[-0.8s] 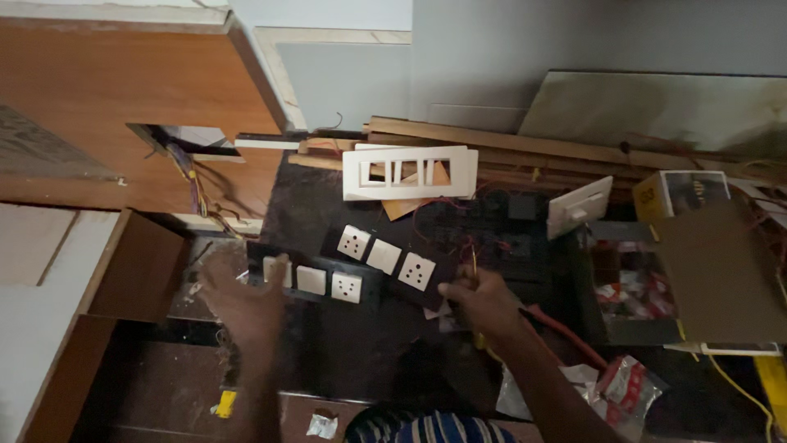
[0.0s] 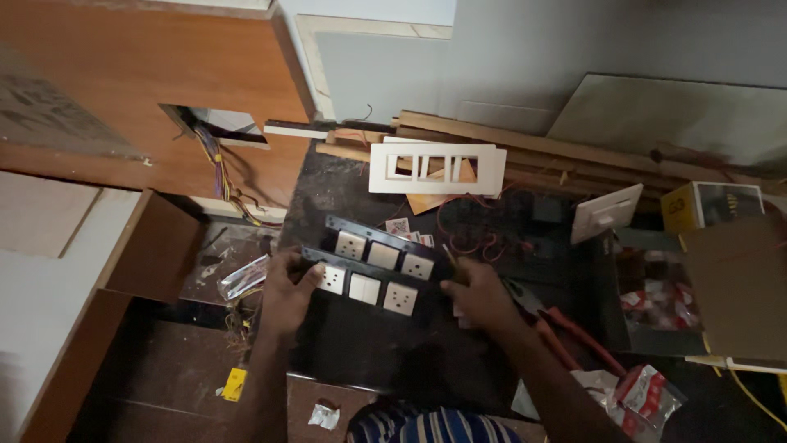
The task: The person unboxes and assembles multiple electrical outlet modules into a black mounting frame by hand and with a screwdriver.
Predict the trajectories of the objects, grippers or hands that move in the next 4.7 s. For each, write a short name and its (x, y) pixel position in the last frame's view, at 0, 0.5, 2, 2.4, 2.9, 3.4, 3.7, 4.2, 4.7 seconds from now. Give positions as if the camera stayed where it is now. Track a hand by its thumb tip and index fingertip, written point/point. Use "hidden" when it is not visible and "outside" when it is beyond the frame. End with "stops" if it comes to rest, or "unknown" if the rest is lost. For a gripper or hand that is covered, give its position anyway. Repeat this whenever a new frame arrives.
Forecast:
black mounting frame with white sockets and switches: (364, 289) (371, 281) (407, 305) (417, 275) (409, 304) (419, 311) (418, 308) (428, 285) (474, 294)
yellow-handled screwdriver: (457, 273) (455, 278) (485, 308) (486, 327) (490, 300) (522, 293) (542, 293) (537, 302) (537, 302)
long red wire: hidden hidden hidden hidden hidden hidden hidden (779, 259) (640, 276)
yellow and black G3 cardboard box with hinged lid: (695, 293) (695, 293) (695, 293) (695, 293) (695, 293) (695, 293) (695, 293) (695, 293) (738, 299)
left hand: (320, 266)/(307, 258) (327, 259)/(313, 251) (338, 226)/(327, 225) (332, 256)/(329, 252) (339, 268)/(338, 270) (355, 256)/(328, 237) (454, 346)/(452, 279) (460, 328)/(466, 274) (488, 314)/(482, 288)
right hand: (443, 285)/(438, 274) (431, 296)/(447, 283) (453, 275)/(457, 288) (466, 290)/(475, 298) (454, 303)/(470, 300) (488, 293)/(503, 273) (536, 279)/(550, 256) (611, 276)/(603, 272) (566, 285)/(554, 281)

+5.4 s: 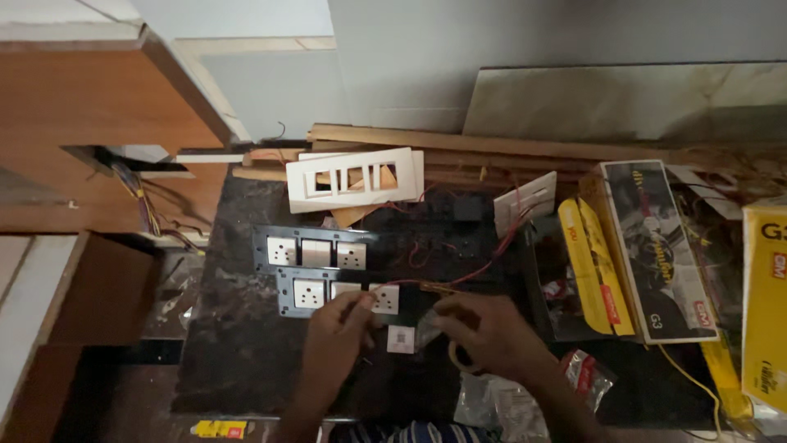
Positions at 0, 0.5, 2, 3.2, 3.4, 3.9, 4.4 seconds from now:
black mounting frame with white sockets and switches: (344, 294) (344, 294) (333, 340) (354, 327) stops
yellow-handled screwdriver: (445, 289) (445, 289) (408, 291) (401, 291) stops
long red wire: (473, 273) (472, 285) (440, 272) (454, 266) (396, 246) (413, 254) (410, 236)
red-handled pliers: (435, 335) (435, 335) (435, 335) (435, 335) (435, 335) (458, 330) (471, 327)
left hand: (368, 300)/(376, 301) (354, 304)/(359, 299) (324, 380)/(308, 305) (305, 329)/(291, 319) (313, 315)/(301, 301) (314, 255)/(332, 246) (284, 266)/(313, 255)
right hand: (441, 326)/(440, 320) (438, 329)/(444, 313) (411, 303)/(410, 287) (382, 263)/(384, 261) (386, 248)/(390, 241) (423, 293)/(436, 275) (463, 336)/(484, 320)

